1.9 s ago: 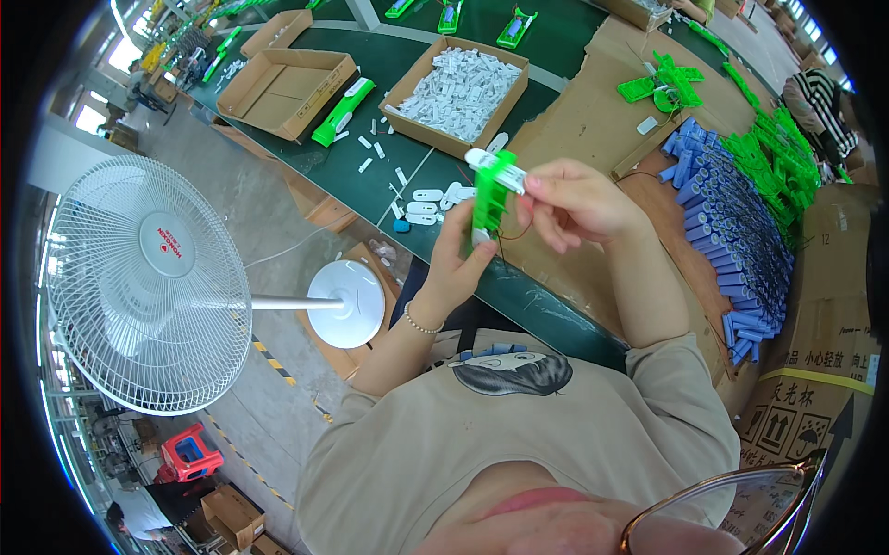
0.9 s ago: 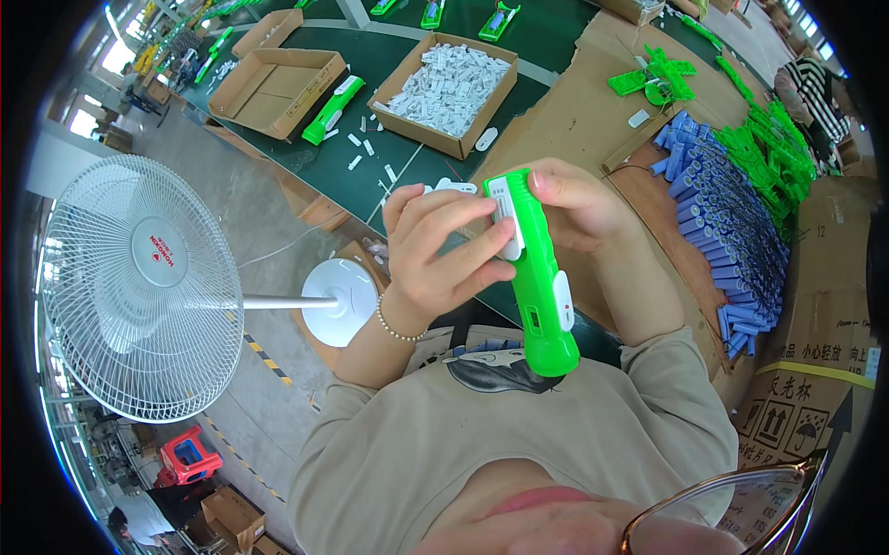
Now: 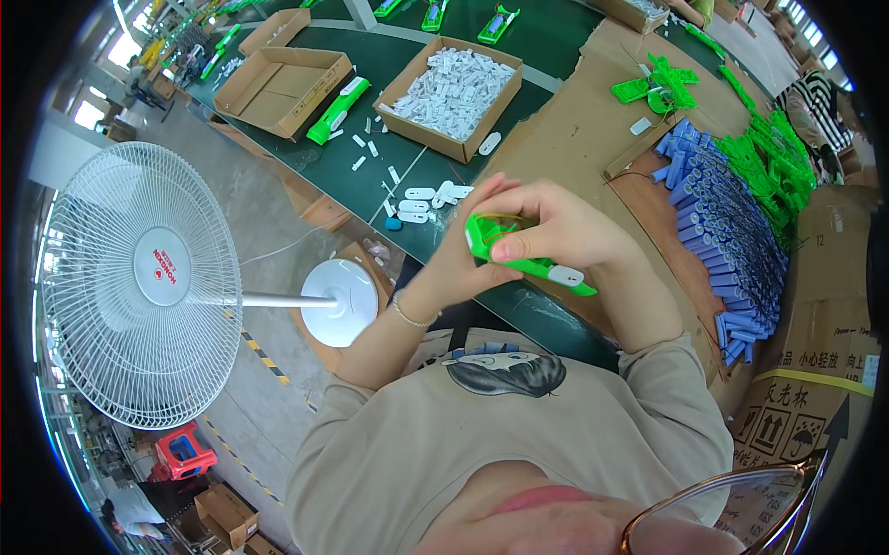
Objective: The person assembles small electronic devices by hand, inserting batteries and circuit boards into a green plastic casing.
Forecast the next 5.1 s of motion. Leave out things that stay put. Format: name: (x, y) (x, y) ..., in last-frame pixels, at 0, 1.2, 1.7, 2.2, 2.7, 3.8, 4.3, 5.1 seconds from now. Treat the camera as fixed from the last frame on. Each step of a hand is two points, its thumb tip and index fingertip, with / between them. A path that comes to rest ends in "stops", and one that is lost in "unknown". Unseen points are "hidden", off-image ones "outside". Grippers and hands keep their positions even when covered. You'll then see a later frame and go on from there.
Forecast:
green plastic casing: (528, 258) (459, 188) (461, 209) (490, 215) (492, 214) (484, 225) (446, 229) (449, 225)
blue battery with wire: hidden hidden hidden (669, 160) (533, 196) (481, 210) (440, 214) (443, 215)
left hand: (520, 283)/(501, 186) (468, 208)/(460, 175) (467, 225)/(469, 189) (479, 235)/(484, 194) (490, 237)/(485, 198) (464, 230)/(470, 207) (423, 228)/(429, 210) (437, 225)/(426, 200)
right hand: (497, 259)/(473, 233) (480, 223)/(491, 226) (645, 173)/(644, 166) (659, 164)/(661, 153) (511, 187)/(516, 159) (447, 210)/(448, 206) (425, 114)/(431, 108) (445, 108)/(448, 94)

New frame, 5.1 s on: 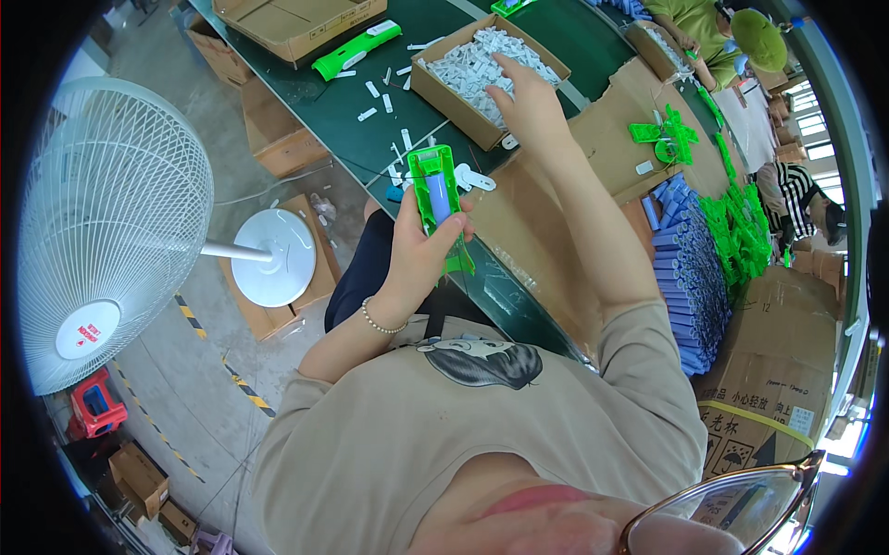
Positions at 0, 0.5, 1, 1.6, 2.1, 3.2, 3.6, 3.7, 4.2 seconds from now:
green plastic casing: (440, 208) (416, 208) (410, 168) (471, 186) (513, 223) (634, 64) stops
blue battery with wire: (439, 197) (416, 201) (411, 172) (475, 186) (521, 208) (638, 67) stops
small white plastic clip: hidden hidden (475, 162) (523, 152) (504, 167) hidden hidden hidden hidden
green plastic casing: hidden hidden hidden hidden hidden (644, 134) (644, 147) (629, 171) (539, 133)
left hand: (461, 217)/(450, 185) (439, 220)/(427, 187) (457, 188)/(420, 146) (498, 205)/(475, 172) (513, 225)/(505, 199) (512, 260)/(520, 229) (503, 249)/(508, 217) (522, 245)/(528, 202) (533, 175)/(539, 120)
right hand: (488, 89)/(494, 76) (475, 67)/(478, 62) (494, 174)/(496, 163) (531, 173)/(532, 168) (525, 176)/(534, 175) (652, 142)/(649, 132) (635, 161)/(649, 123) (616, 191)/(631, 146) (546, 258)/(521, 173)

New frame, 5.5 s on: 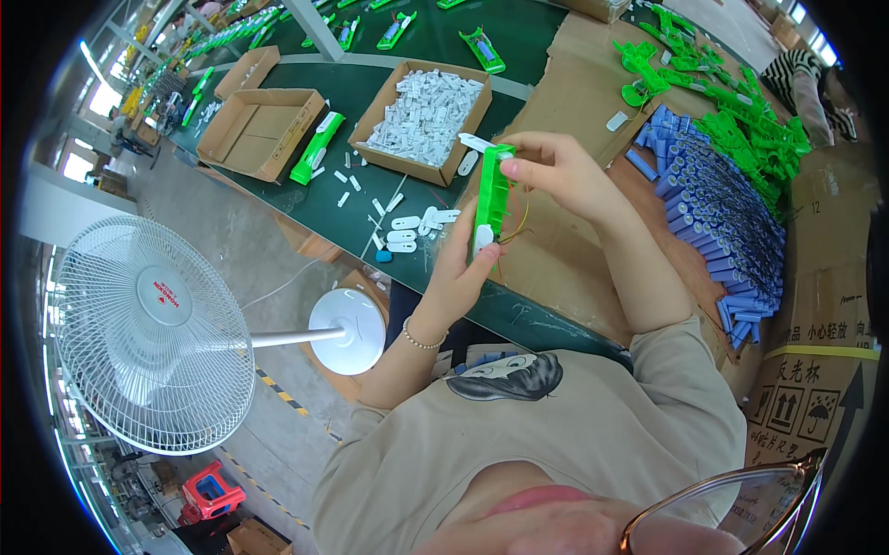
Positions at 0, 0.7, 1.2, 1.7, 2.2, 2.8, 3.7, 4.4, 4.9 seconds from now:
green plastic casing: (492, 205) (479, 261) (471, 204) (452, 199) (461, 222) (473, 230) (477, 231) (435, 243) (414, 253)
long white plastic slider: (476, 144) (475, 208) (462, 165) hidden hidden hidden hidden hidden hidden
blue battery with wire: (640, 165) (640, 165) (640, 165) (640, 165) (618, 170) (588, 176) (479, 228) (429, 231) (406, 240)
left hand: (495, 249)/(487, 195) (478, 243)/(465, 206) (483, 243)/(465, 192) (457, 228)/(448, 189) (464, 241)/(465, 205) (477, 253)/(475, 211) (482, 256)/(475, 215) (441, 250)/(441, 232) (418, 255)/(417, 238)
right hand: (504, 168)/(500, 156) (498, 212)/(472, 194) (483, 192)/(485, 174) (467, 249)/(472, 247) (642, 157)/(643, 155) (588, 181)/(589, 167) (469, 226)/(491, 225) (421, 203)/(419, 189) (411, 131)/(416, 122)

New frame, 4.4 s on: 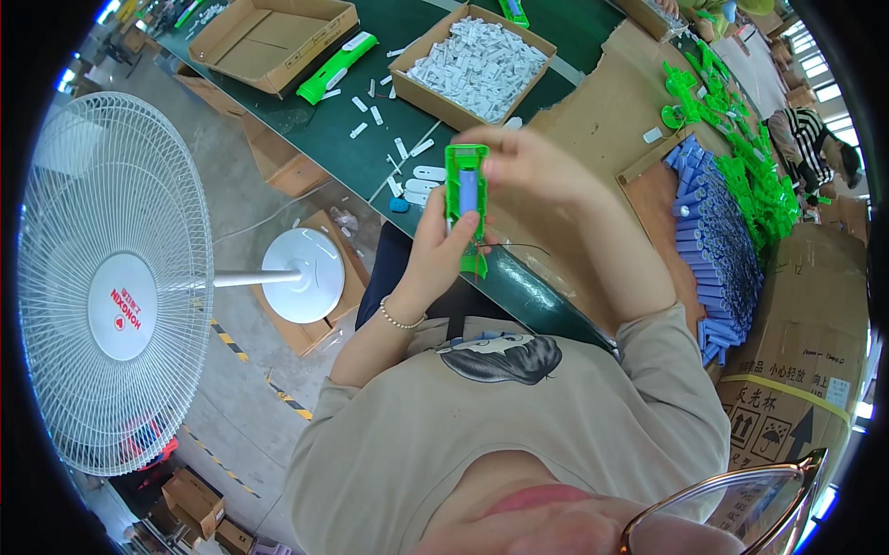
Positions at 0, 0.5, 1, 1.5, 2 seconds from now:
green plastic casing: (467, 205) (433, 210) (404, 175) (462, 195) (510, 220)
blue battery with wire: (468, 191) (418, 191) (379, 173) (453, 187) (524, 213)
small white plastic clip: hidden hidden (483, 150) (514, 202) (519, 173)
left hand: (475, 215)/(473, 194) (440, 213)/(437, 194) (443, 187)/(416, 152) (496, 200)/(474, 169) (524, 224)/(518, 196)
right hand: (475, 159)/(460, 141) (444, 75)/(451, 68) (492, 161)/(478, 154) (519, 205)/(514, 195) (534, 180)/(538, 192)

